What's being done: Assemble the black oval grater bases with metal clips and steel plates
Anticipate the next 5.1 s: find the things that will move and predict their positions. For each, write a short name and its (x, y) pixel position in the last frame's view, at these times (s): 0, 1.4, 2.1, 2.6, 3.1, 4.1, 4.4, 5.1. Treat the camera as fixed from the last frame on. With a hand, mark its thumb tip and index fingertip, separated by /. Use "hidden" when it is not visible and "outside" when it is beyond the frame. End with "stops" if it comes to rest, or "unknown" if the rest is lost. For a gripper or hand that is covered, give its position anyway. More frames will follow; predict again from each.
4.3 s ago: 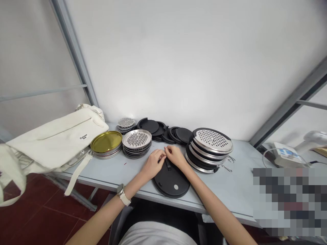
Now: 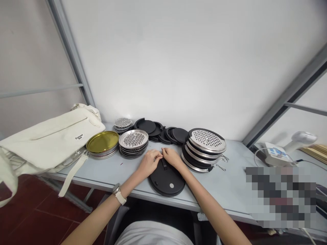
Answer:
left hand: (161, 157)/(162, 160) (161, 157)/(162, 159) (162, 157)/(162, 159) (161, 157)/(162, 159) (160, 157)/(161, 160) (160, 156)/(163, 156) (159, 155)/(162, 157) (160, 156)/(162, 150)

